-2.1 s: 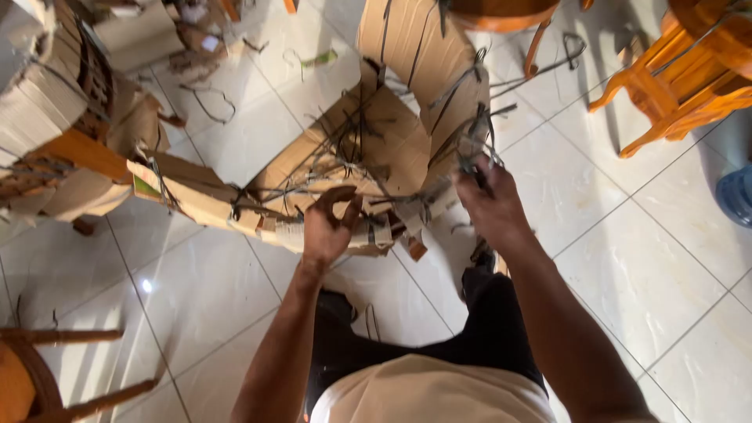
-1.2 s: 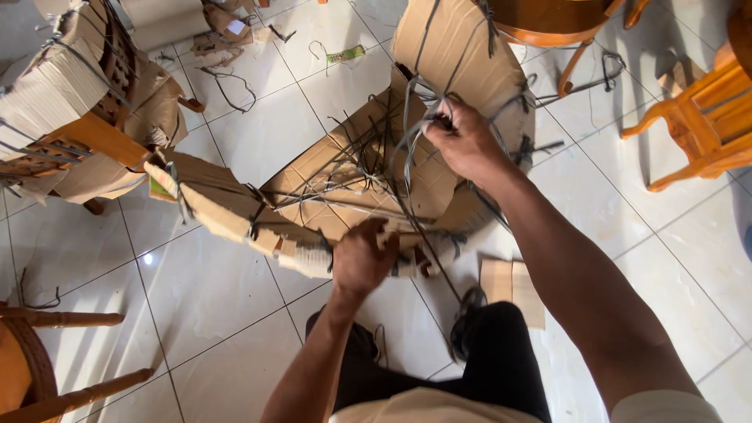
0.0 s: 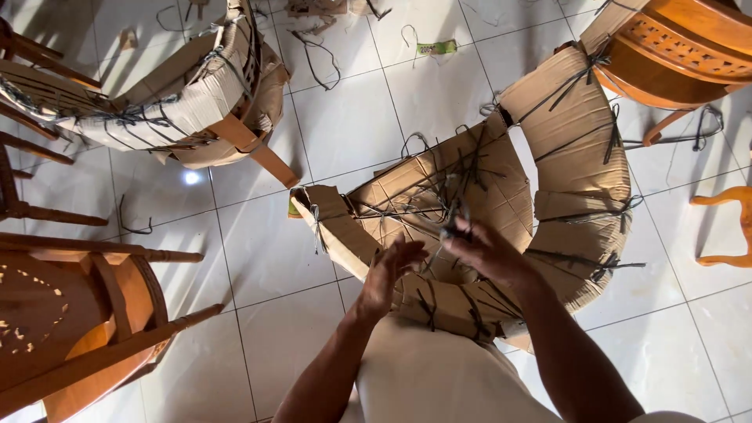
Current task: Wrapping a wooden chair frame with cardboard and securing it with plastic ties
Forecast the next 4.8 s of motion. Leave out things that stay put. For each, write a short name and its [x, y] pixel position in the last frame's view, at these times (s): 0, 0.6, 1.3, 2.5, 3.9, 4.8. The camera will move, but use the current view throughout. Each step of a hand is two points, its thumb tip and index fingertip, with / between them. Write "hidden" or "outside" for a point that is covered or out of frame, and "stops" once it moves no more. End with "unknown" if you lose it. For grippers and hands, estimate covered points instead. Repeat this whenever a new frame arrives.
dark plastic tie: [432, 230] [401, 243] [366, 263] [326, 326] [413, 264] [375, 242]
left hand: [399, 231]/[425, 242] [348, 228]/[365, 230] [346, 251]/[360, 259] [350, 312]/[354, 317] [332, 279]/[328, 271] [316, 305]/[319, 309]
right hand: [448, 245]/[446, 245] [466, 264]/[475, 238] [374, 264]/[375, 256] [353, 330]/[346, 318] [413, 269]/[406, 265] [392, 238]/[394, 251]

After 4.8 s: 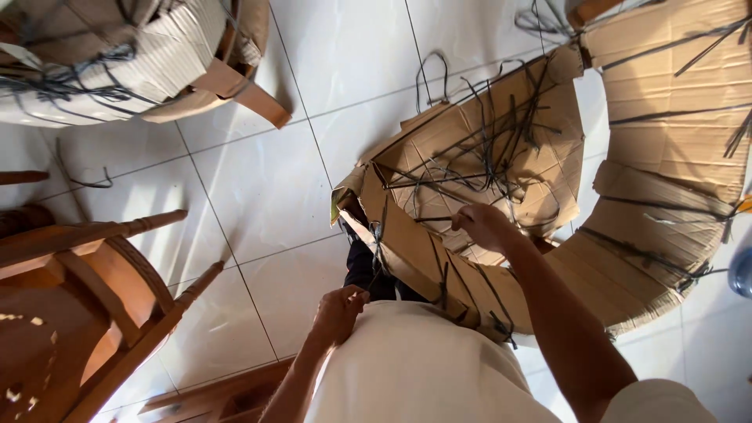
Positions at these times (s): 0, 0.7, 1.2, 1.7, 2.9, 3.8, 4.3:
dark plastic tie: [432, 220] [420, 281] [418, 294] [417, 288] [410, 283] [403, 268] [414, 277]
left hand: [364, 299]/[367, 301] [421, 301]/[415, 287] [420, 291]/[424, 292] [421, 289]/[416, 298] [400, 267]/[404, 279] [391, 268]/[389, 260] [415, 287]/[409, 293]
right hand: [457, 219]/[457, 232] [434, 292]/[432, 288] [428, 293]/[424, 293] [426, 291]/[424, 290] [422, 289]/[422, 289] [421, 266]/[413, 269] [428, 281]/[420, 273]

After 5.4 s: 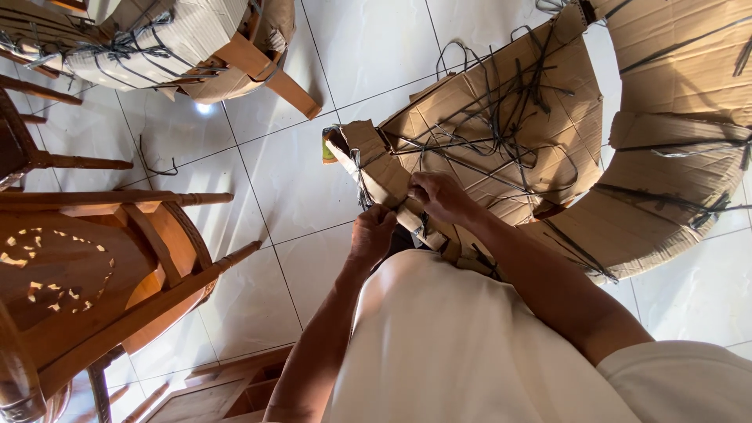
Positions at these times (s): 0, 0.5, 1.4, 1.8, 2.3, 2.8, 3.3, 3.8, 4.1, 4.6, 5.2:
dark plastic tie: [399, 203] [399, 196] [392, 203] [394, 199] [402, 194] [391, 189] stops
dark plastic tie: hidden hidden hidden hidden hidden hidden hidden hidden [490, 140] [564, 66] [502, 124]
left hand: [394, 217]/[396, 219] [397, 203]/[398, 206] [399, 212]/[392, 209] [396, 212]/[394, 210] [397, 216]/[383, 205] [371, 156]/[375, 152] [389, 144]/[392, 146] [397, 126]/[408, 117] [398, 128]/[406, 117] [384, 135]/[379, 128] [464, 126]/[472, 132]
right hand: [410, 192]/[414, 191] [408, 197]/[403, 195] [400, 202]/[400, 192] [400, 202]/[400, 198] [430, 198]/[408, 165] [495, 168]/[487, 146] [485, 182]/[480, 176] [466, 166]/[468, 161] [477, 156]/[476, 158] [593, 92]/[605, 66] [530, 153]/[536, 130]

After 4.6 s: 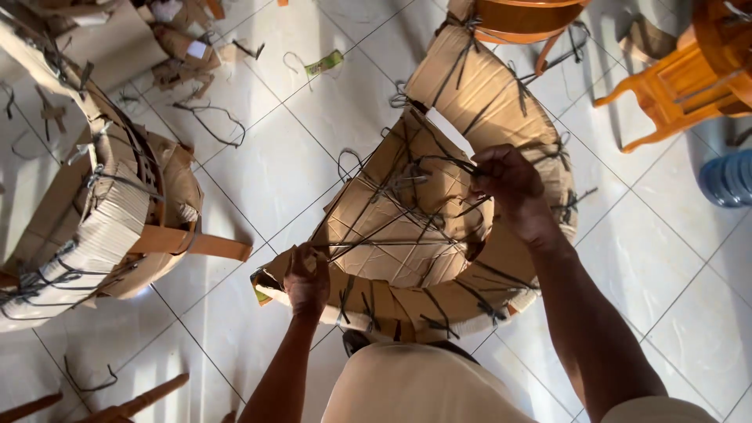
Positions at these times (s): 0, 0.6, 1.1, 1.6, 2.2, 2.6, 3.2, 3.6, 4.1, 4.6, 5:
dark plastic tie: [444, 165] [410, 237] [383, 234] [391, 291] [478, 317] [473, 360] [491, 409] [504, 369] [522, 221] [432, 249] [466, 274]
left hand: [321, 255]/[315, 251] [376, 254]/[385, 257] [344, 250]/[351, 268] [370, 301]/[372, 321] [365, 360]/[370, 359] outside outside [476, 404]/[476, 410] [406, 393]/[410, 396] outside [461, 409]/[467, 408]
right hand: [476, 179]/[476, 155] [447, 249]/[443, 228] [455, 252]/[465, 195] [402, 277]/[407, 293] [606, 278]/[592, 295] [594, 280]/[586, 293] outside/[467, 404] [548, 339]/[538, 338] [534, 213]/[535, 210] [437, 239]/[439, 241] [434, 262]/[435, 265]

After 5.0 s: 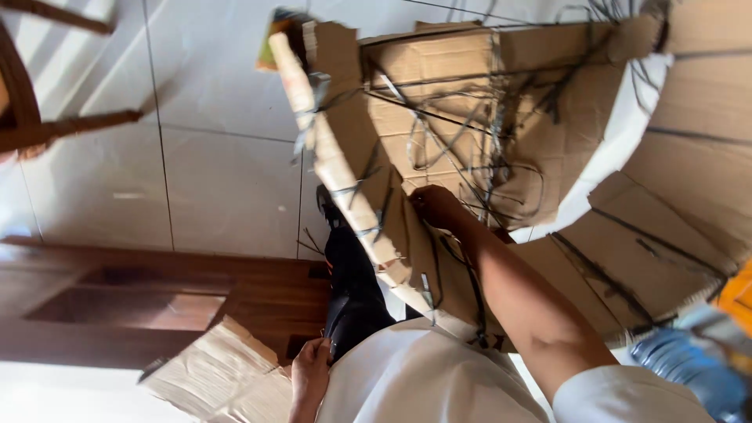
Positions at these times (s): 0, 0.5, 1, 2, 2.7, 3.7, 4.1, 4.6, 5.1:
dark plastic tie: [432, 241] [409, 228] [386, 216] [377, 318] [377, 308] [385, 323] [387, 316] [395, 294] [393, 302]
left hand: [326, 344]/[331, 345] [366, 292]/[372, 285] [387, 224]/[394, 224] [372, 342]/[379, 349] [358, 314]/[373, 292] [390, 302]/[388, 305] [395, 295]/[392, 299] [388, 272]/[390, 287] [389, 277]/[391, 294]
right hand: [415, 204]/[412, 207] [439, 209]/[428, 202] [463, 197]/[446, 196] [450, 316]/[442, 306] [375, 337]/[385, 353] [407, 369]/[396, 362] [401, 341]/[392, 328] [430, 307]/[422, 298] [405, 322]/[398, 306]

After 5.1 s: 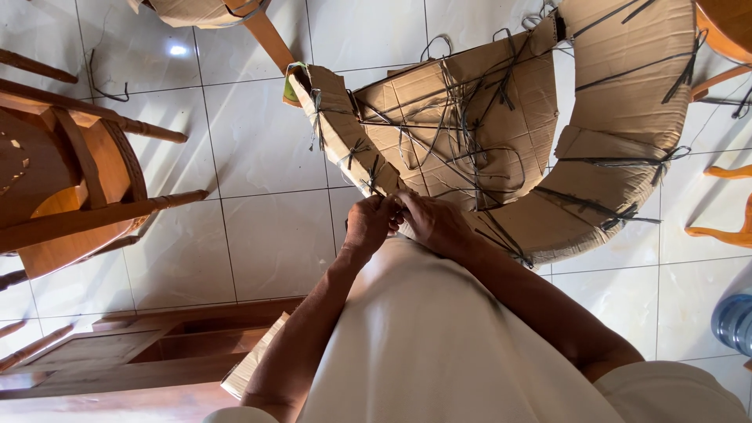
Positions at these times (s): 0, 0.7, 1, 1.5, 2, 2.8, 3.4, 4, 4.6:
dark plastic tie: [397, 209] [401, 216] [398, 216] [401, 209] [401, 201] [407, 191] [406, 188] [398, 192] [398, 197]
left hand: [392, 198]/[397, 213] [415, 230]/[397, 217] [403, 226]/[398, 226] [367, 242]/[363, 251] [380, 202]/[389, 219] [405, 205]/[402, 200] [409, 205]/[402, 202] [394, 192]/[386, 186] [395, 207]/[389, 187]
right hand: [406, 214]/[397, 200] [402, 217]/[417, 219] [424, 216]/[413, 215] [445, 182]/[439, 185] [424, 148]/[422, 163] [418, 160]/[404, 164] [436, 169]/[432, 160] [405, 201]/[404, 197] [401, 205]/[407, 203]

